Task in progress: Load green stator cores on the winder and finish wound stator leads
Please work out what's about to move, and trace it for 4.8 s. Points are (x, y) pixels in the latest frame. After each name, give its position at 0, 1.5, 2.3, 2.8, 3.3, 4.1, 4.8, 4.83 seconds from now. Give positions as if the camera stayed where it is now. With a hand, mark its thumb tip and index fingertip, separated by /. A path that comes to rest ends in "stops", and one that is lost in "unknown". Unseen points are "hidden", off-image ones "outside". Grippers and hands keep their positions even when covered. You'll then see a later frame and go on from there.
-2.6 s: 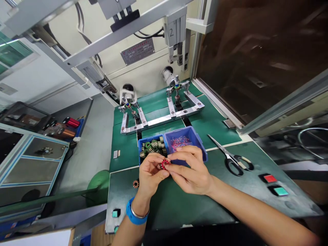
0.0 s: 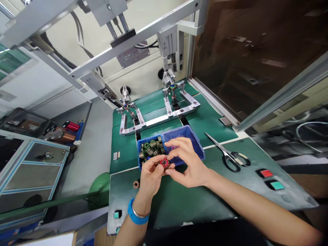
red wound stator: (166, 163) (168, 169) (169, 168) (177, 177) (173, 172) (168, 165) stops
left hand: (164, 166)/(164, 156) (165, 169)/(167, 166) (166, 166)/(166, 163) (178, 175)/(180, 176) (171, 169)/(173, 168) (165, 164)/(166, 162) stops
right hand: (170, 167)/(169, 160) (169, 170)/(168, 164) (168, 169)/(166, 163) (172, 170)/(173, 175) (172, 161)/(169, 163) (167, 169)/(165, 160) stops

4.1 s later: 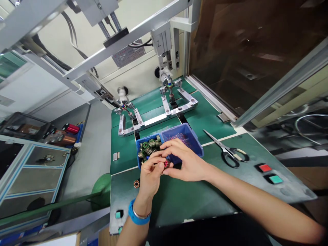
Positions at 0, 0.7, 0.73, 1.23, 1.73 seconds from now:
red wound stator: (166, 164) (167, 164) (167, 164) (168, 168) (175, 174)
left hand: (163, 162)/(164, 161) (163, 163)/(164, 160) (163, 163)/(164, 160) (168, 165)/(170, 164) (175, 170)/(177, 175)
right hand: (166, 168)/(163, 159) (165, 168)/(164, 161) (165, 169)/(164, 161) (167, 167)/(165, 162) (168, 167)/(171, 171)

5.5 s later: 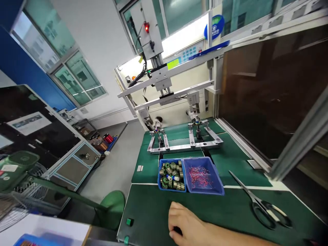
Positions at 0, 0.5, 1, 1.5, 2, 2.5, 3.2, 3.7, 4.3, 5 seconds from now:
right hand: (175, 238)/(174, 234) outside/(165, 241) (142, 236)/(137, 221) (139, 234)/(139, 220) (142, 237)/(139, 224) (142, 236)/(139, 225) (142, 239)/(139, 227) (142, 237)/(139, 226) (142, 239)/(138, 227) (142, 240)/(139, 227)

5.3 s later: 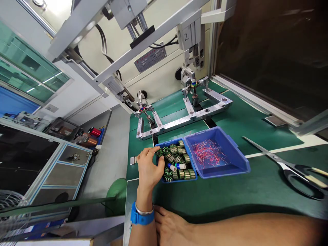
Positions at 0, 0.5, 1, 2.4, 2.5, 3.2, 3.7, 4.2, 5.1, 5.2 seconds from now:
left hand: (159, 156)/(160, 149) (156, 164)/(159, 162) (166, 177)/(170, 173) (157, 157)/(154, 145) (158, 157)/(154, 144) (160, 154)/(154, 143) (160, 159)/(155, 144) stops
right hand: (154, 243)/(147, 229) (150, 241)/(144, 226) (150, 240)/(144, 224) (151, 241)/(144, 227) (152, 241)/(145, 227) (153, 241)/(147, 228) (153, 235)/(142, 228) stops

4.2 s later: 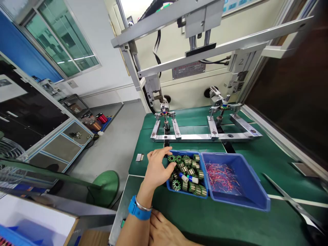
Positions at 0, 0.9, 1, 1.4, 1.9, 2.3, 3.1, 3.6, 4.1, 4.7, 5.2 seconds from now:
green stator core: (176, 185) (176, 185) (176, 185) (176, 185) (176, 185) (176, 185) (176, 185) (176, 184) (168, 156) (171, 157) (172, 157)
left hand: (171, 163)/(172, 149) (171, 164)/(172, 149) (171, 164)/(172, 148) (171, 163)/(172, 149) (170, 162)/(172, 150) (171, 162)/(173, 151) (171, 162)/(173, 154) (181, 199)/(176, 181) (165, 159)/(170, 150) (170, 162)/(174, 148) (171, 161)/(173, 148)
right hand: (140, 235)/(134, 221) (141, 236)/(134, 224) (142, 236)/(135, 224) (140, 238)/(135, 224) (141, 237)/(135, 224) (141, 238)/(135, 225) (141, 239)/(135, 226) (140, 235)/(137, 221) (141, 234)/(135, 223) (142, 240)/(136, 229) (143, 239)/(136, 228)

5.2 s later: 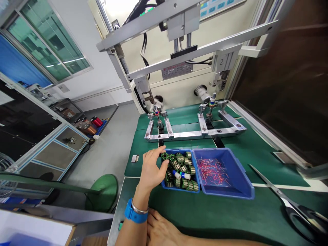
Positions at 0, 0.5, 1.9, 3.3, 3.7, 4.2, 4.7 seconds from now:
green stator core: (165, 156) (164, 157) (164, 157) (165, 157) (167, 159) (167, 163) (166, 159)
left hand: (165, 160)/(166, 147) (164, 160)/(165, 147) (165, 160)/(165, 147) (165, 161)/(164, 147) (166, 164)/(167, 150) (165, 166)/(169, 160) (166, 162)/(169, 154)

